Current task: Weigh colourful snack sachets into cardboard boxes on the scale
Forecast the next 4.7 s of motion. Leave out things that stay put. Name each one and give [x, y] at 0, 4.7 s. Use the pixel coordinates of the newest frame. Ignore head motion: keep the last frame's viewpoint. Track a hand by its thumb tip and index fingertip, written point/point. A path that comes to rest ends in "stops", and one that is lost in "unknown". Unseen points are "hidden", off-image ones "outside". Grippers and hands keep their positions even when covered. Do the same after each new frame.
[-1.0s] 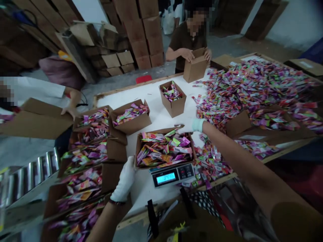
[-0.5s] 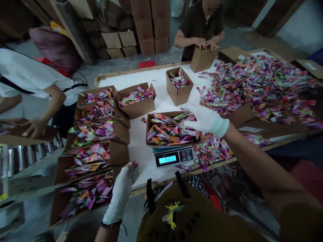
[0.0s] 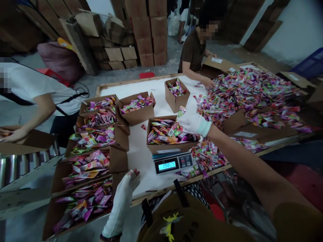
handful of green and orange sachets: [181, 113] [224, 104]
left hand: [131, 172]/[135, 171] [127, 177]/[126, 179]
right hand: [179, 123]/[177, 124] [219, 112]/[222, 114]

